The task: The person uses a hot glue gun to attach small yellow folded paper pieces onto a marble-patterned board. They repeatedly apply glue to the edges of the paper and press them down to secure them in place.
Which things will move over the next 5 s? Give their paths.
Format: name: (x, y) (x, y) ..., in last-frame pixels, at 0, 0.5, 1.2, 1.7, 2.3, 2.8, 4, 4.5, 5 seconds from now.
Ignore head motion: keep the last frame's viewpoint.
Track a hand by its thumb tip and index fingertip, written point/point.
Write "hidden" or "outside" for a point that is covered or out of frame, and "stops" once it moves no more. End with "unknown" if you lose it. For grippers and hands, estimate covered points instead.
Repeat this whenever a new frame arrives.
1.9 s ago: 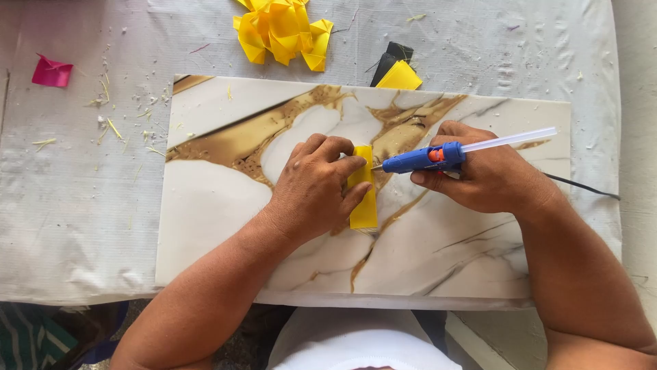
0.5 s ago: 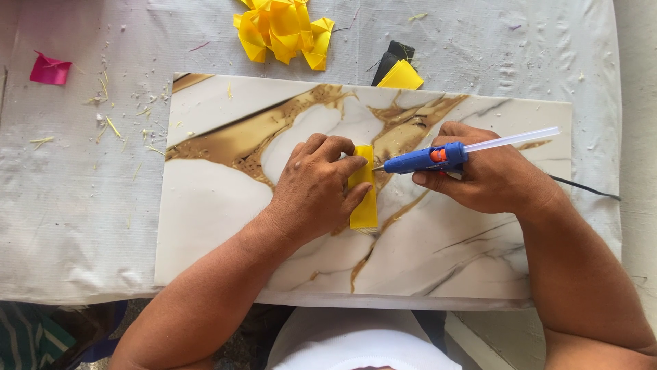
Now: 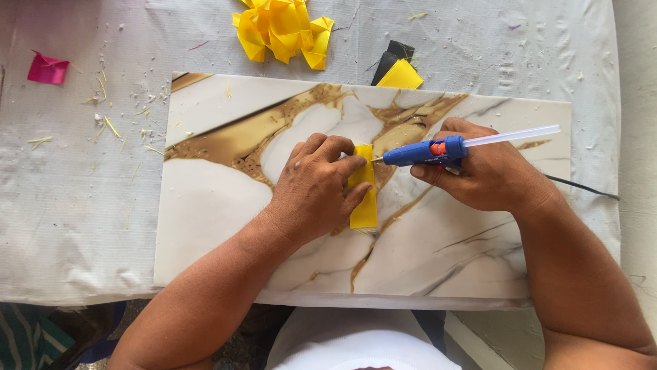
left hand: (368, 185)/(360, 168) (368, 184)/(361, 167) (368, 185)/(360, 167) (366, 184)/(362, 161) (368, 183)/(363, 159) (367, 183)/(362, 154) stops
right hand: (416, 170)/(438, 167) (417, 175)/(442, 169) (415, 171)/(440, 168) (413, 163)/(433, 164) (413, 157)/(434, 159) (413, 159)/(433, 161) (414, 166)/(432, 166) (416, 175)/(432, 173) (415, 165)/(430, 164)

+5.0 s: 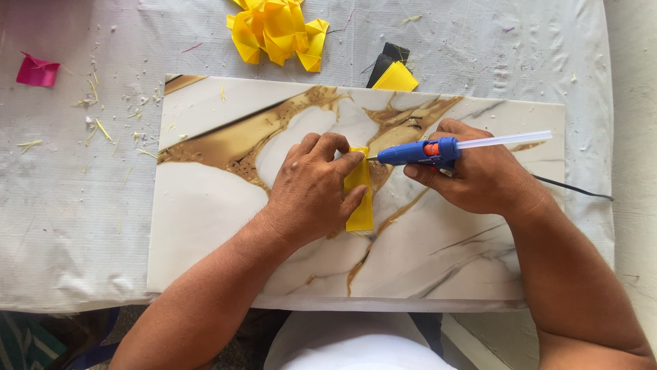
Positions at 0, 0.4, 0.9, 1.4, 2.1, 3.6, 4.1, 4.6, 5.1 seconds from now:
blue hot glue gun: (418, 152) (418, 146) (419, 143) (420, 142) (421, 142) (420, 141) (434, 134) (444, 116) (434, 116)
left hand: (364, 186)/(359, 155) (363, 186)/(359, 156) (349, 164)/(356, 141) (350, 163)/(354, 154) (354, 166)/(357, 166) (354, 179)/(360, 176) (338, 187)/(353, 180) stops
right hand: (411, 167)/(427, 167) (410, 162)/(431, 164) (408, 158)/(429, 163) (408, 156)/(432, 157) (409, 155)/(434, 154) (405, 152)/(436, 157) (422, 154)/(460, 164) (436, 131)/(468, 109) (437, 130)/(453, 91)

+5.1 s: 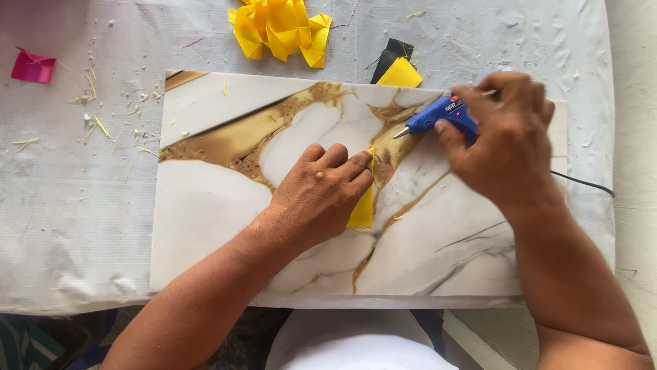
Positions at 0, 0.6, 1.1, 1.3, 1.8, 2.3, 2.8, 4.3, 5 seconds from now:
left hand: (342, 184)/(356, 183) (347, 184)/(361, 178) (346, 183)/(359, 173) (347, 181)/(358, 174) (351, 179)/(360, 176) (358, 181)/(362, 173) (355, 183)/(370, 167) (349, 196)/(363, 177) (346, 194)/(367, 170)
right hand: (442, 127)/(458, 88) (391, 155)/(377, 153) (369, 154)/(377, 158) (367, 152)/(377, 161) (367, 152)/(378, 160) (369, 151)/(380, 162) (376, 153)/(378, 154) (379, 153)/(378, 157) (380, 162)/(379, 162)

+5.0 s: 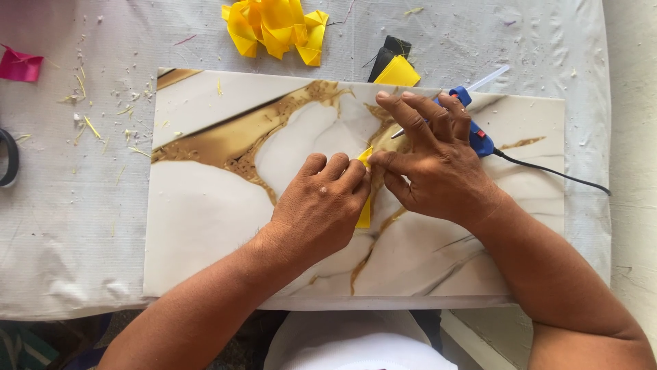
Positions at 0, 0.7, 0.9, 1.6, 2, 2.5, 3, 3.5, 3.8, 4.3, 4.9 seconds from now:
blue hot glue gun: (450, 107) (450, 107) (450, 107) (450, 107) (450, 107) (450, 107) (443, 114) (467, 125) (450, 207) (433, 217) (425, 214)
left hand: (344, 195)/(365, 171) (341, 195)/(362, 173) (343, 190)/(355, 180) (348, 187)/(351, 188) (345, 187)/(351, 188) (348, 184)/(347, 192) (342, 168)/(348, 168) (349, 182)/(353, 186) (355, 206)/(359, 199) (359, 220)/(367, 200) (357, 219)/(365, 197)
right hand: (378, 162)/(377, 162) (378, 162)/(372, 159) (385, 156)/(378, 155) (376, 167)/(372, 168) (375, 166)/(369, 167) (408, 140)/(402, 133) (433, 135)/(475, 114) (459, 151)/(470, 121) (439, 217)/(449, 214) (422, 222)/(443, 225) (420, 221)/(434, 222)

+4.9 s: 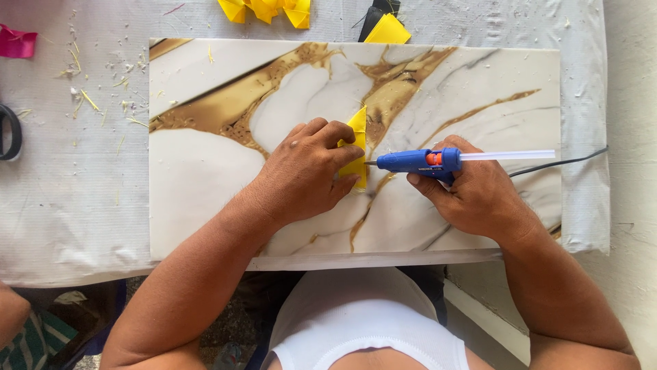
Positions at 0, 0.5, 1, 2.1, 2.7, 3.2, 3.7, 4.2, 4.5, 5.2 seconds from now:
blue hot glue gun: (419, 161) (417, 161) (418, 159) (418, 158) (417, 162) (418, 165) (419, 168) (418, 172) (418, 174) (419, 180)
right hand: (417, 176)/(431, 177) (416, 176)/(430, 178) (414, 174)/(432, 175) (416, 173)/(432, 172) (415, 175)/(432, 174) (417, 178)/(431, 175) (419, 182)/(431, 176) (418, 186)/(431, 179) (417, 189)/(429, 181) (414, 195)/(426, 186)

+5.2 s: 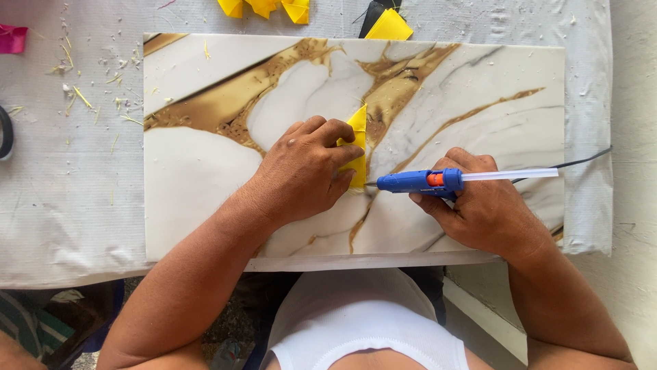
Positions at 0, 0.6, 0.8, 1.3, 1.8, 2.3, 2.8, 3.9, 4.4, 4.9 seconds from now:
blue hot glue gun: (420, 181) (420, 177) (421, 174) (422, 167) (428, 165) (435, 176) (424, 189) stops
left hand: (348, 171)/(359, 153) (349, 171)/(360, 154) (349, 172)/(359, 155) (334, 186)/(342, 175) (337, 183)/(344, 177) (344, 175)/(342, 171) (350, 169)/(343, 170) (354, 163)/(355, 164) (344, 172)/(354, 175) (355, 165)/(353, 168)
right hand: (415, 196)/(427, 186) (417, 192)/(429, 182) (417, 189)/(430, 180) (417, 181)/(432, 176) (427, 178)/(438, 180) (429, 189)/(439, 186) (417, 203)/(427, 190) stops

